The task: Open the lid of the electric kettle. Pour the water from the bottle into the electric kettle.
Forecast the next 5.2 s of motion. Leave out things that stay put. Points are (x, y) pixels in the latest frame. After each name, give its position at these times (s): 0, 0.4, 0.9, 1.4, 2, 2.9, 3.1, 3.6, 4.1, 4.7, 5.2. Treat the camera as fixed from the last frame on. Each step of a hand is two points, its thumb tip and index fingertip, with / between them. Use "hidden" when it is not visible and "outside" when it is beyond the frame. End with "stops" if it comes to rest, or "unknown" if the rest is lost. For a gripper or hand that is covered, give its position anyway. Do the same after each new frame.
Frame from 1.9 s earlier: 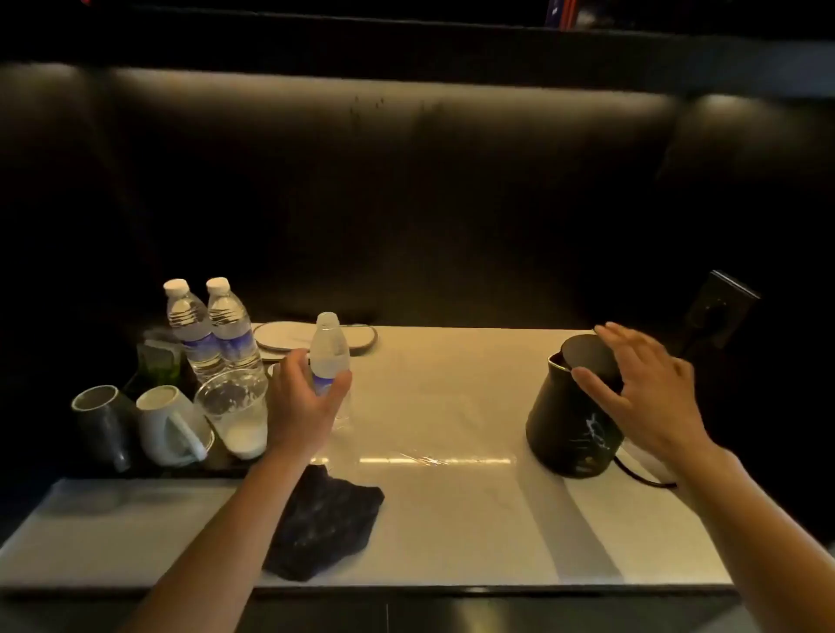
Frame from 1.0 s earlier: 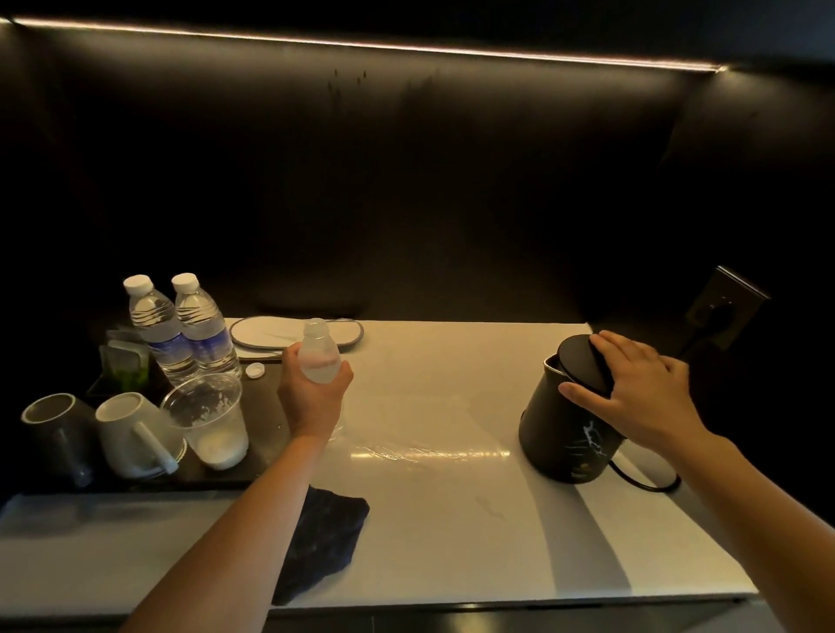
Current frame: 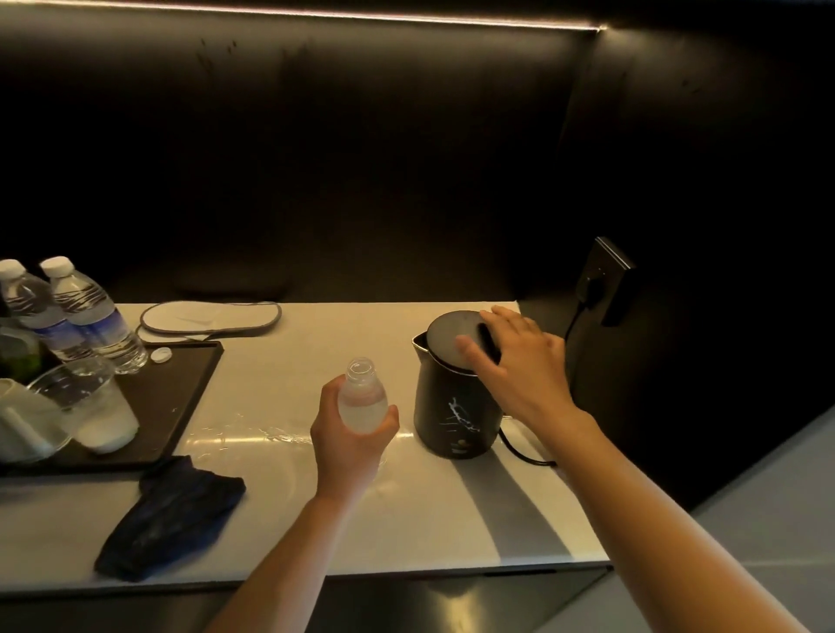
uncapped clear water bottle: (363, 416) (370, 419) (370, 419) (370, 419) (379, 370) (364, 344) (360, 341) (362, 334) (362, 333) (359, 334) (358, 348)
left hand: (396, 410)/(360, 382) (402, 410)/(363, 381) (404, 411)/(355, 387) (405, 416)/(358, 385) (408, 386)/(391, 338) (399, 361)/(405, 317) (395, 361)/(401, 319) (395, 356)/(403, 322) (396, 355)/(404, 318) stops
right hand: (464, 333)/(480, 313) (544, 338)/(516, 354) (542, 346)/(525, 355) (483, 347)/(502, 304) (528, 328)/(519, 307) (533, 327)/(519, 300) stops

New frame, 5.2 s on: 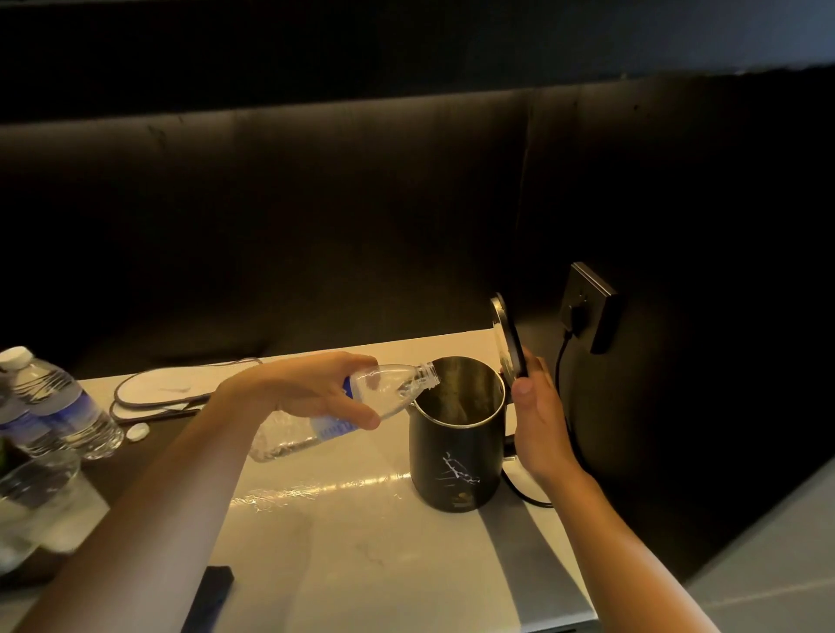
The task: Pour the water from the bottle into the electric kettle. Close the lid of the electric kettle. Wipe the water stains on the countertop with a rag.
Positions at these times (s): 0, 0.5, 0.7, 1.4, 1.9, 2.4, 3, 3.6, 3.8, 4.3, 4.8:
uncapped clear water bottle: (341, 409) (346, 415) (334, 416) (323, 423) stops
black electric kettle with hinged lid: (458, 437) (455, 436) (453, 436) (451, 436) (451, 432) (448, 437) (441, 442) (452, 429) stops
dark rag: (209, 596) (209, 596) (209, 596) (209, 596) (209, 596) (209, 596) (148, 625) (401, 466) (417, 464) (406, 458) (397, 422)
left hand: (383, 416)/(383, 365) (376, 414)/(365, 379) (361, 406)/(335, 382) (349, 429)/(298, 415) (420, 414)/(423, 389) (328, 482)/(321, 456) (202, 589)/(195, 574) (428, 427)/(410, 393) (414, 454)/(396, 425) (416, 424)/(394, 400) (407, 395)/(405, 381)
right hand: (515, 372)/(504, 341) (514, 372)/(504, 340) (512, 372)/(502, 344) (528, 356)/(510, 324) (443, 398)/(449, 341) (442, 406)/(451, 352) (440, 400)/(458, 353) (444, 397)/(463, 351) (444, 396)/(461, 351) (458, 385)/(462, 350) (463, 376)/(465, 345)

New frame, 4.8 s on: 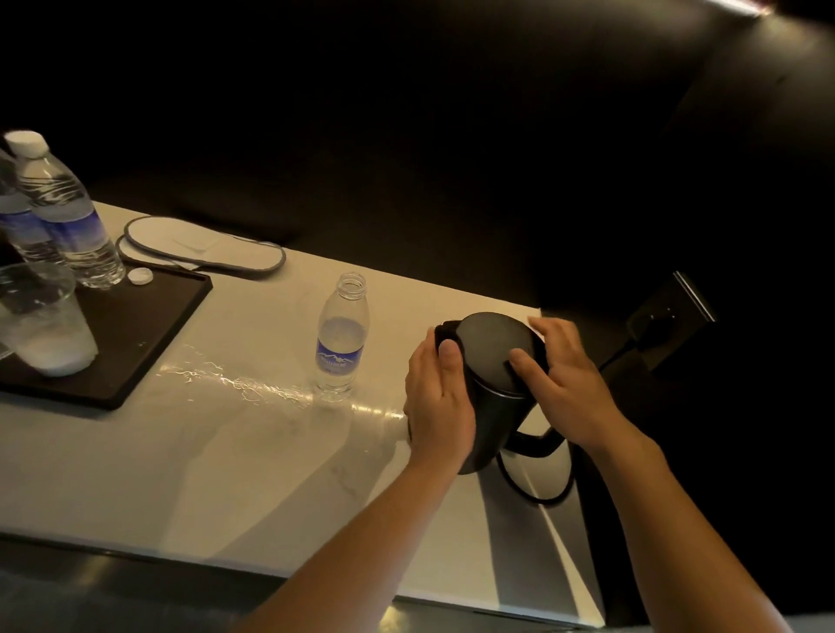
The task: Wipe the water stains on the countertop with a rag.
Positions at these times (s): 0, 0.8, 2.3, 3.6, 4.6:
black electric kettle with hinged lid: (480, 394) (478, 397) (469, 398) (480, 403) (474, 410)
dark rag: (441, 372) (424, 380) (416, 375) (427, 524) (184, 469)
left hand: (448, 346)/(442, 329) (406, 352)/(428, 345) (466, 327)/(483, 339) (458, 499)/(435, 440) (235, 476)/(231, 423)
right hand: (513, 347)/(520, 315) (505, 315)/(487, 314) (480, 312)/(473, 309) (531, 347)/(533, 349) (530, 375)/(548, 351)

